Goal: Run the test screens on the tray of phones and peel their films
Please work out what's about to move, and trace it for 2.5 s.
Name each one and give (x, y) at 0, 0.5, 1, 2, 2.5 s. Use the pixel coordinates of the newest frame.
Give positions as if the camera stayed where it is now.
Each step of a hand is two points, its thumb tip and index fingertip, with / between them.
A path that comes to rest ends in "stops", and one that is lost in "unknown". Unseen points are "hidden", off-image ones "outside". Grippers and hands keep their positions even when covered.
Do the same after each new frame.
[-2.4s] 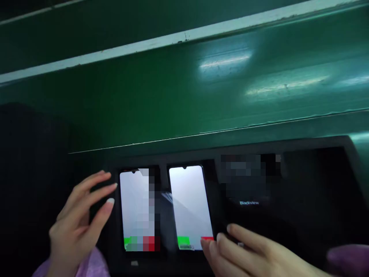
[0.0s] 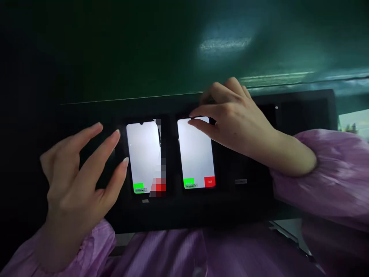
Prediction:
clear screen film with small label: (196, 152) (196, 151) (202, 148) (205, 117) (207, 99)
left hand: (119, 167)/(124, 142) (176, 159)/(204, 165) (192, 142)/(192, 138) unknown
right hand: (189, 122)/(191, 121) (204, 119)/(201, 120) (226, 151)/(220, 142) unknown

